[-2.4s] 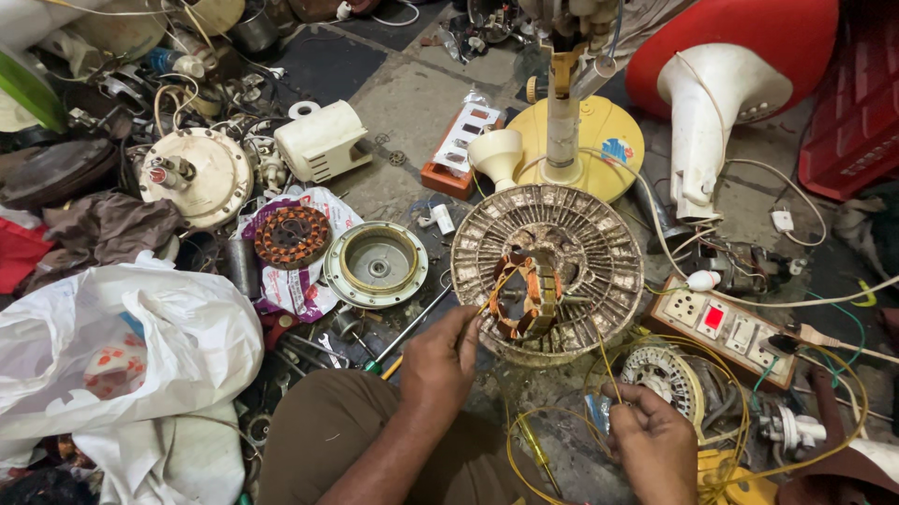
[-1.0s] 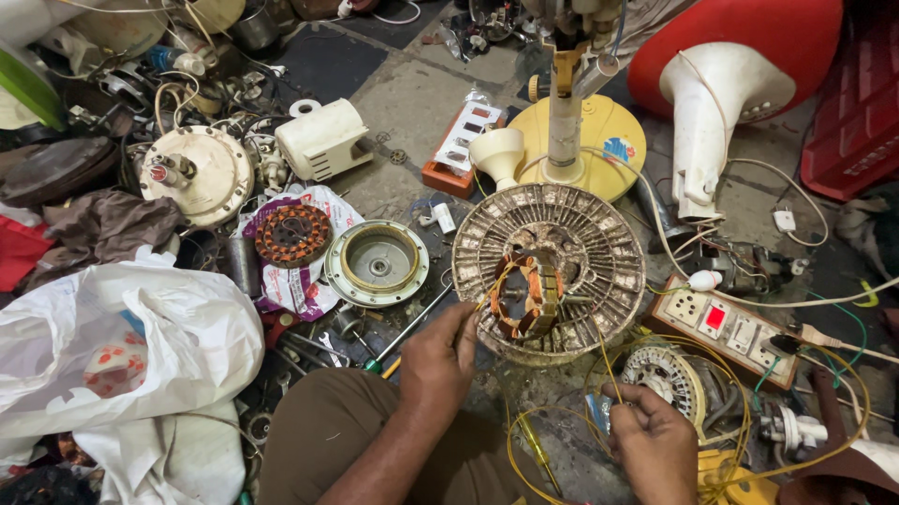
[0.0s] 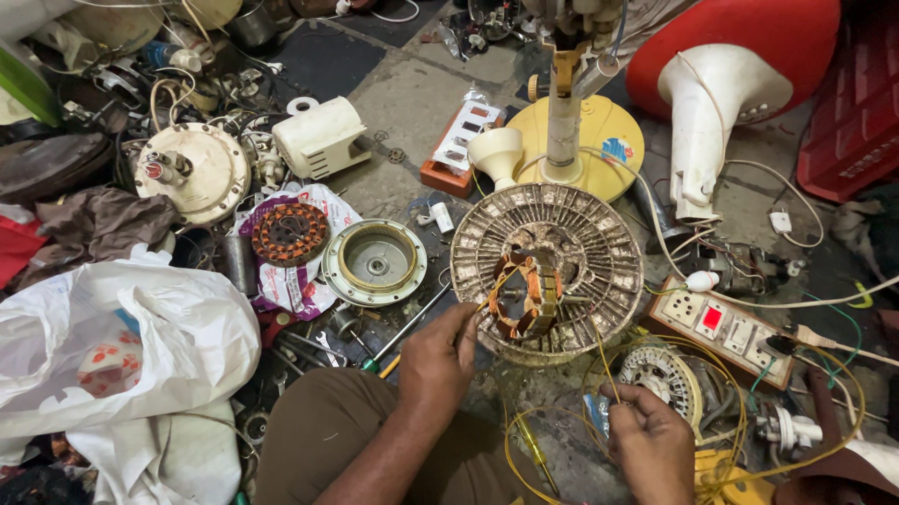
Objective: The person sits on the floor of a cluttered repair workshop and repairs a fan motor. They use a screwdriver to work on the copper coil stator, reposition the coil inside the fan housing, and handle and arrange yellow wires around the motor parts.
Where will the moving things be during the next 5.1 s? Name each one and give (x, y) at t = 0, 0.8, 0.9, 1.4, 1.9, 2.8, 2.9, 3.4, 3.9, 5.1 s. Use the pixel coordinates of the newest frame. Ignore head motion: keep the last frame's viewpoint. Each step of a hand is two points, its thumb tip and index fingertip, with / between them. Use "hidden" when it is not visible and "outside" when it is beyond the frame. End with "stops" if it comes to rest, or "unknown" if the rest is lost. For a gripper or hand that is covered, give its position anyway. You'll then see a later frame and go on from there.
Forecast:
yellow wires: (614, 386) (619, 388) (619, 387) (617, 388) (622, 389) (636, 386) (631, 388) (633, 387) (637, 389) (642, 381)
left hand: (476, 319)/(473, 306) (478, 320)/(473, 307) (477, 320)/(472, 306) (480, 322)/(476, 305) (480, 323)/(476, 306) (479, 321)/(476, 306) (479, 322)/(475, 307) (480, 323)/(478, 308) (480, 324)/(477, 307) (490, 350)/(492, 323)
right hand: (616, 408)/(605, 391) (625, 411)/(619, 377) (625, 411)/(619, 377) (626, 413)/(618, 380) (631, 411)/(623, 377) (642, 410)/(636, 375) (640, 410)/(633, 375) (645, 411)/(638, 378) (652, 410)/(642, 382) (661, 404)/(654, 376)

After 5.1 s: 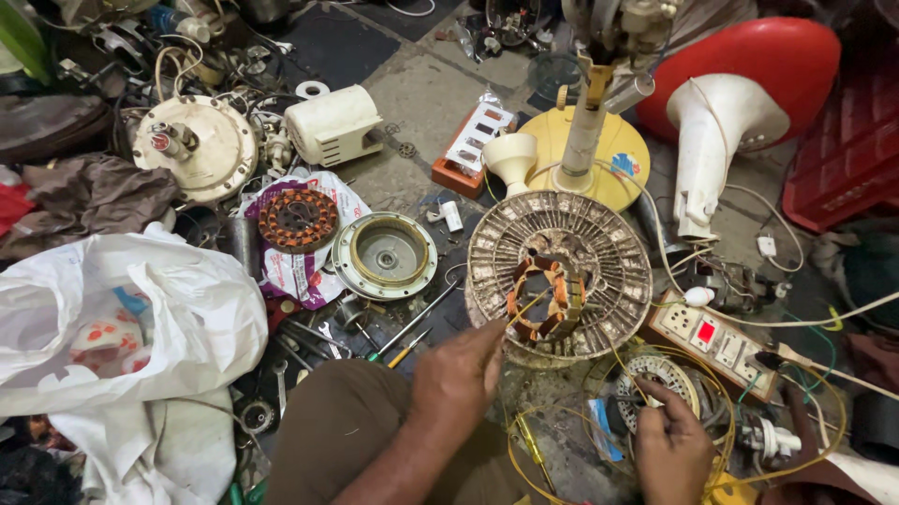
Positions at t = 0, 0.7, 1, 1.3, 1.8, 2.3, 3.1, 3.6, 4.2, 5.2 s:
copper coil stator: (544, 299) (544, 299) (544, 299) (544, 299) (544, 299) (544, 299) (544, 299) (544, 299) (554, 303) (558, 313)
yellow-handled screwdriver: (534, 449) (534, 449) (534, 449) (534, 449) (534, 449) (534, 449) (534, 449) (534, 449) (546, 438) (700, 351)
yellow wires: (635, 386) (543, 417) (516, 435) (521, 374) (516, 359) (528, 344) (537, 387) (528, 430) stops
black plug: (768, 359) (768, 359) (768, 359) (768, 359) (768, 359) (766, 366) (719, 380) (718, 364) (702, 360) hidden
left hand: (499, 349)/(503, 323) (534, 406)/(539, 413) (486, 372)/(497, 378) (413, 289)/(423, 299) (418, 302)/(429, 310) (428, 299)/(434, 310) (445, 307)/(442, 279) (474, 311)/(456, 274) (577, 357)/(540, 245) (594, 382)/(551, 262)
right hand: (649, 409)/(643, 382) (557, 446)/(568, 430) (553, 450)/(555, 432) (698, 439)/(698, 415) (837, 375)/(850, 343) (736, 371)/(746, 351) (718, 393)/(727, 378) (676, 388)/(681, 368) (555, 463)/(566, 448) (668, 345)/(682, 338)

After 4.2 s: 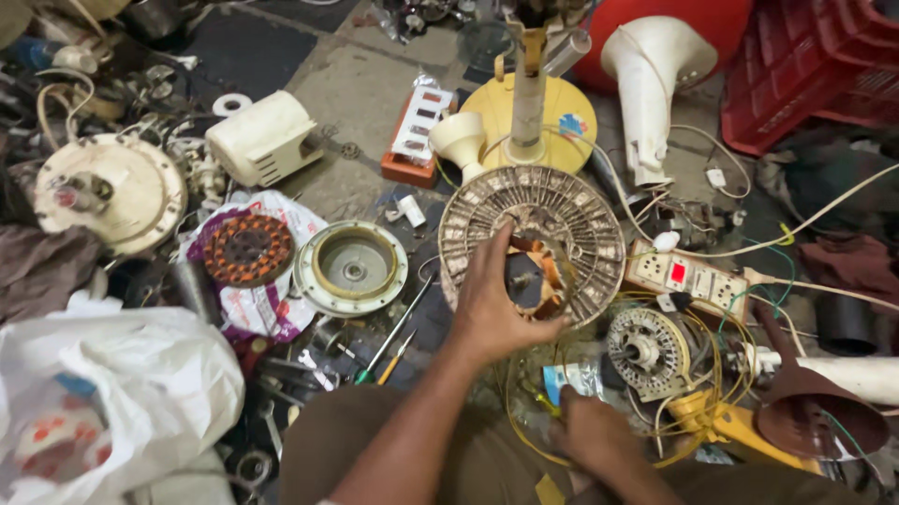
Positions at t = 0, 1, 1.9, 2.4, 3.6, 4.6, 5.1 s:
yellow-handled screwdriver: (548, 405) (683, 297) (687, 293) (667, 300) (674, 299) (672, 300) (649, 322)
left hand: (562, 323)/(504, 220) (584, 346)/(519, 237) (586, 342)/(516, 234) (583, 343)/(512, 235) (582, 343)/(510, 237) (577, 346)/(505, 242) (577, 350)/(504, 250)
right hand: (560, 426)/(568, 409) (647, 294)/(658, 283) (638, 292)/(648, 284) (616, 305)/(627, 294) (623, 300)/(634, 293) (625, 302)/(635, 295) (610, 308)/(627, 300)

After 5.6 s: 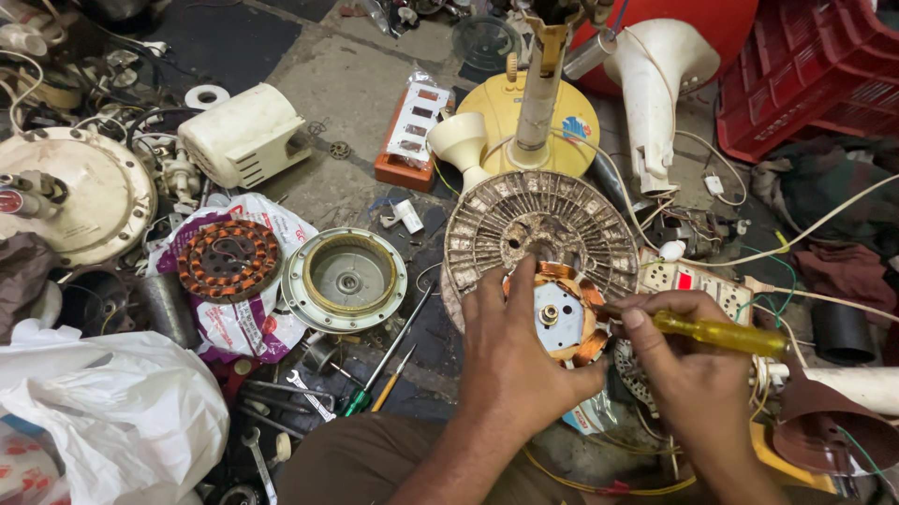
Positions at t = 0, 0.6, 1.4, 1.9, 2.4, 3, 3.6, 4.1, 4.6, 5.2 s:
yellow-handled screwdriver: (698, 330) (708, 310) (708, 311) (701, 307) (702, 302) (697, 300) (706, 306) (702, 304) (706, 316) (705, 319)
left hand: (599, 370)/(518, 259) (592, 375)/(533, 254) (591, 378)/(525, 258) (588, 375)/(522, 258) (590, 383)/(527, 260) (591, 392)/(536, 264) (587, 384)/(525, 258) (586, 381)/(526, 258) stops
right hand: (635, 318)/(644, 312) (653, 306)/(655, 298) (644, 305)/(647, 298) (637, 298)/(642, 289) (643, 306)/(644, 298) (657, 306)/(652, 295) (644, 303)/(648, 295) (640, 304)/(646, 296) (647, 312)/(650, 308) (649, 317)/(651, 310)

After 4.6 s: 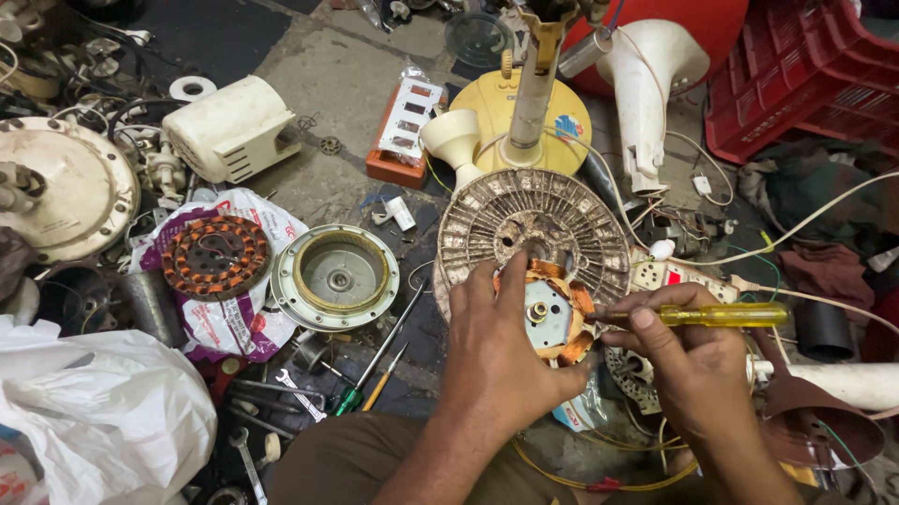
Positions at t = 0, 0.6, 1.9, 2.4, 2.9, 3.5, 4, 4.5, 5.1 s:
copper coil stator: (542, 313) (546, 316) (548, 318) (551, 317) (555, 320) (561, 321) (562, 325) (574, 336) (599, 347)
yellow-handled screwdriver: (697, 316) (695, 318) (697, 319) (699, 323) (696, 322) (690, 323) (712, 327) (721, 320) (800, 351)
left hand: (579, 374)/(512, 253) (581, 375)/(517, 254) (581, 385)/(518, 257) (586, 384)/(518, 257) (589, 386)/(523, 260) (587, 377)/(538, 254) (595, 390)/(533, 266) (609, 401)/(542, 274) (628, 410)/(576, 278)
right hand: (640, 311)/(642, 307) (641, 316)/(643, 309) (642, 318)/(647, 304) (644, 317)/(650, 310) (649, 320)/(654, 311) (654, 319)/(657, 310) (654, 316)/(660, 307) (668, 323)/(677, 304) (747, 333)/(751, 320)

